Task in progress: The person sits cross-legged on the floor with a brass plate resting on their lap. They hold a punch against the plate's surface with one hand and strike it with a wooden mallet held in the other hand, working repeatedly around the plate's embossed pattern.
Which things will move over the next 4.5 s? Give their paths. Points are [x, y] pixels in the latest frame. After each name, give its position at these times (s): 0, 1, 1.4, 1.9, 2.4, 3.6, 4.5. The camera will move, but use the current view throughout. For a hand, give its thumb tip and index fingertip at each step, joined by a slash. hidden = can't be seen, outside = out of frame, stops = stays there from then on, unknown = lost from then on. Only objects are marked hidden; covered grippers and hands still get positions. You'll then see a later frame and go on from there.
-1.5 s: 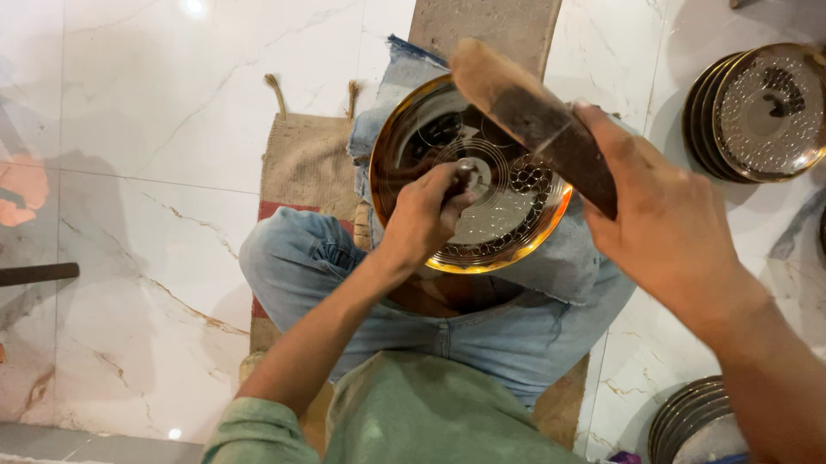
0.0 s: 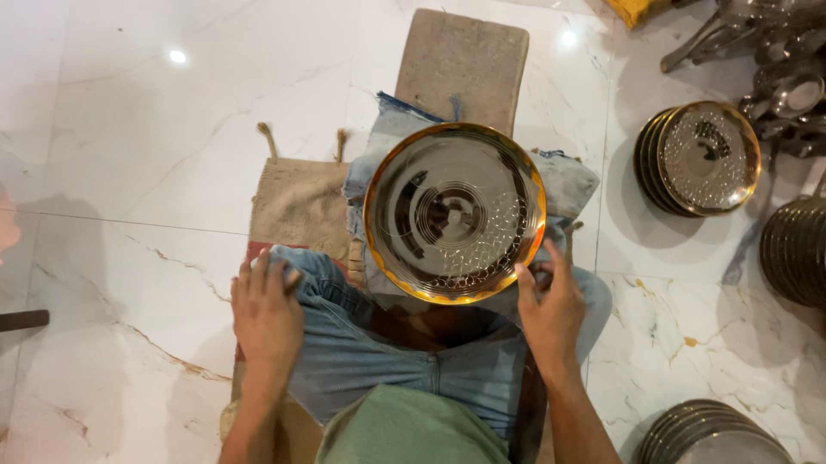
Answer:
long wooden mallet: hidden [562, 384] [641, 299] [588, 258] [569, 246] [587, 317] [571, 239]
small metal punch: hidden [470, 230] [480, 243] [415, 246] [436, 234] [496, 252] [415, 248]
left hand: [284, 284]/[276, 261] [467, 260]/[481, 218] [463, 260]/[495, 227] [437, 249]/[420, 239] [447, 250]/[439, 232] [473, 266]/[507, 250] [433, 248]/[420, 237]
right hand: [524, 271]/[546, 246] [542, 379]/[584, 348] [572, 314]/[630, 274] [559, 257]/[483, 204] [556, 261]/[517, 189] [545, 336]/[598, 294] [549, 241]/[459, 192]

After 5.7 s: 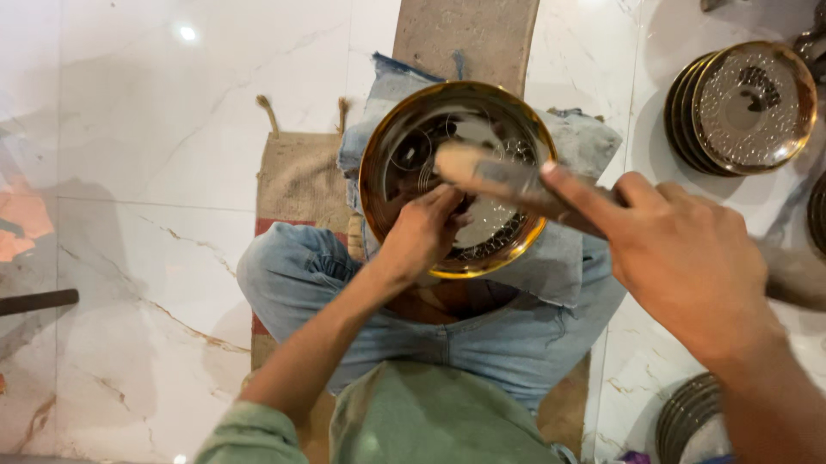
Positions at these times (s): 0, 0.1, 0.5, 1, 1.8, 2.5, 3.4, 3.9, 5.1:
long wooden mallet: [619, 222] [584, 205] [601, 272] [657, 256] [545, 184] [510, 157] [621, 271] [593, 313] [595, 192]
small metal punch: [460, 204] [474, 204] [495, 217] [492, 210] [422, 212] [419, 217] [500, 229] [488, 208] [427, 208]
left hand: [468, 215]/[469, 188] [476, 221]/[490, 191] [486, 237]/[510, 214] [480, 234]/[508, 201] [440, 225]/[424, 212] [443, 221]/[425, 216] [481, 249]/[506, 224] [480, 232]/[507, 196] [439, 220]/[423, 198]
right hand: [604, 227]/[549, 168] [598, 241]/[591, 167] [576, 292]/[624, 251] [590, 280]/[678, 237] [571, 209]/[492, 157] [530, 196]/[482, 109] [581, 301]/[628, 245] [555, 328]/[619, 286] [570, 193]/[473, 151]

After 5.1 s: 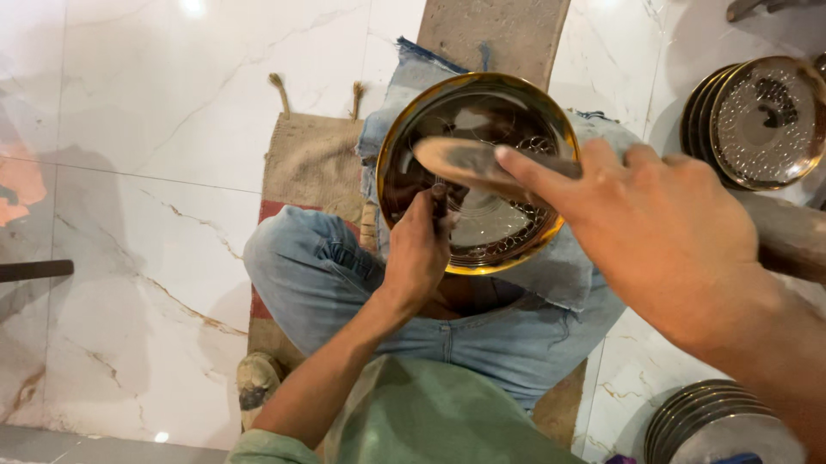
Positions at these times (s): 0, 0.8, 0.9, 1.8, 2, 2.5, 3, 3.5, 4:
long wooden mallet: [619, 197] [619, 193] [528, 156] [644, 260] [611, 277] [587, 316] [695, 307] [635, 272] [607, 282]
small metal punch: [439, 201] [429, 214] [426, 216] [495, 207] [511, 215] [484, 168] [423, 168] [522, 202] [508, 174]
left hand: [450, 214]/[435, 191] [454, 216]/[437, 208] [453, 214]/[436, 208] [487, 224]/[506, 193] [497, 235]/[525, 217] [493, 181]/[505, 160] [452, 182]/[441, 159] [497, 215]/[537, 190] [503, 198]/[528, 164]
right hand: [592, 197]/[497, 147] [591, 197]/[512, 139] [554, 190]/[508, 111] [614, 257]/[616, 185] [594, 305]/[626, 246] [547, 332]/[609, 298] [604, 266]/[701, 264] [579, 294]/[663, 261] [568, 307]/[629, 259]

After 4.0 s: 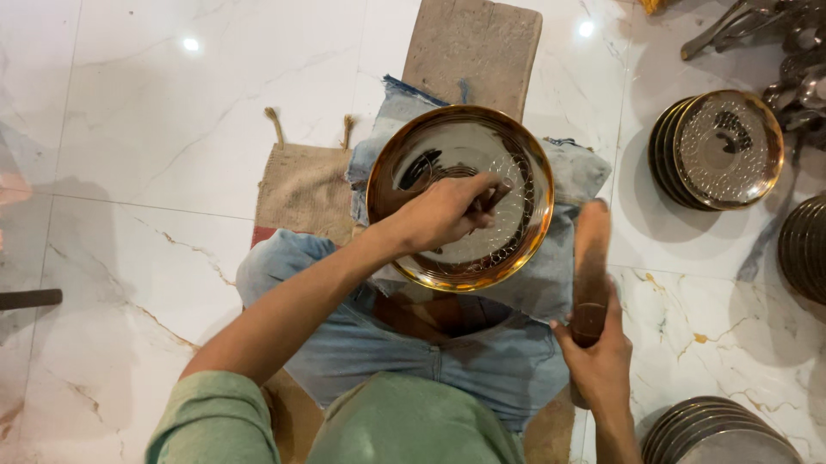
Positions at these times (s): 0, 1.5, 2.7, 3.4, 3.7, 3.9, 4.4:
long wooden mallet: [590, 299] [588, 314] [558, 188] [587, 290] [603, 305] [640, 282] [614, 239]
small metal punch: [490, 197] [500, 211] [436, 207] [499, 237] [491, 210] [497, 216] [467, 206]
left hand: [486, 219]/[508, 188] [489, 237]/[515, 208] [452, 219]/[437, 204] [478, 250]/[512, 233] [477, 233]/[502, 203] [475, 235]/[509, 206] [462, 220]/[470, 191]
right hand: [554, 325]/[609, 277] [554, 336]/[613, 296] [583, 222]/[526, 150] [569, 317]/[608, 268] [560, 327]/[627, 289] [574, 298]/[656, 262] [589, 244]/[578, 179]

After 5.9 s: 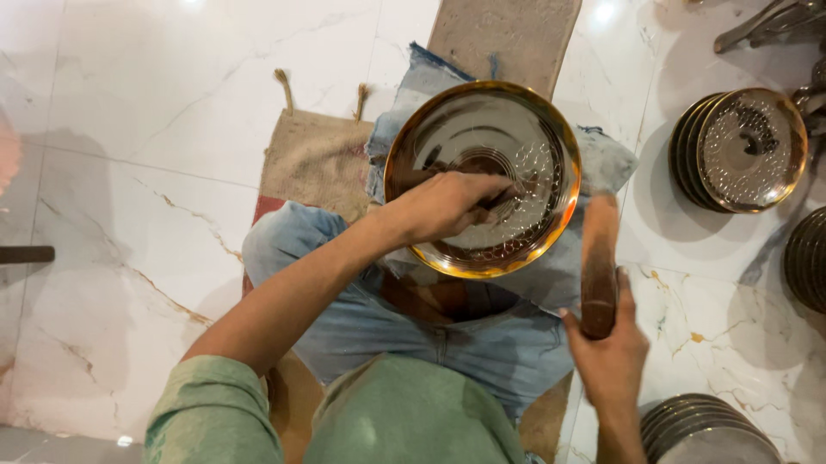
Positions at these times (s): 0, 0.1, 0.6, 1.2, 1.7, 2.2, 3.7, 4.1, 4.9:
long wooden mallet: [598, 296] [642, 270] [610, 217] [613, 223] [627, 247] [583, 321] [603, 267] [597, 306] [549, 366]
small metal punch: [499, 196] [504, 196] [481, 195] [422, 220] [472, 205] [497, 200] [413, 240] [393, 199] [508, 272]
left hand: [489, 218]/[511, 184] [487, 218]/[512, 191] [481, 216]/[492, 183] [443, 218]/[428, 213] [476, 223]/[481, 195] [496, 228]/[518, 203] [430, 230]/[413, 212] [423, 198]/[410, 180] [481, 277]/[520, 273]
right hand: [564, 314]/[634, 275] [579, 292]/[664, 257] [595, 254]/[619, 175] [569, 214]/[478, 163] [604, 247]/[607, 169] [546, 335]/[606, 294] [577, 255]/[494, 204] [547, 312]/[617, 281] [522, 376]/[543, 353]

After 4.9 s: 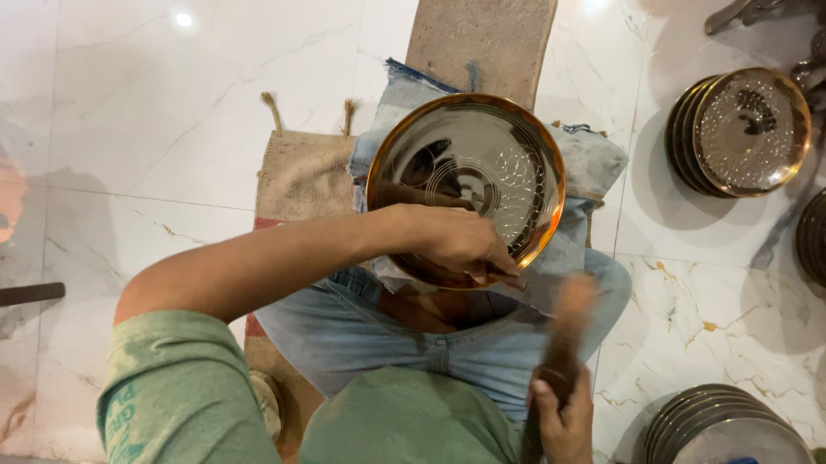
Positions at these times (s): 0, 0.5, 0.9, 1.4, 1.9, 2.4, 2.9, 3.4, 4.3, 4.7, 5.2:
long wooden mallet: [558, 367] [609, 299] [593, 143] [617, 256] [570, 358] [576, 259] [603, 234] [619, 336] [586, 264] [619, 206] [607, 282]
small metal punch: [506, 277] [445, 213] [428, 221] [472, 223] [502, 286] [434, 220] [414, 234] [512, 261] [429, 234] [425, 238] [490, 238]
left hand: [479, 285]/[519, 278] [466, 232]/[453, 204] [448, 235]/[431, 213] [468, 245]/[481, 212] [477, 289]/[501, 287] [450, 238]/[434, 207] [429, 229]/[415, 213] [488, 275]/[529, 253] [453, 243]/[434, 224] [449, 241]/[430, 227] [481, 263]/[501, 236]
right hand: [531, 380]/[551, 355] [570, 332]/[617, 283] [549, 206]/[593, 113] [597, 270]/[592, 199] [545, 352]/[600, 340] [557, 276]/[596, 222] [574, 233]/[507, 170] [561, 329]/[590, 317] [584, 290]/[569, 220] [569, 208]/[501, 155] [601, 306]/[604, 250]

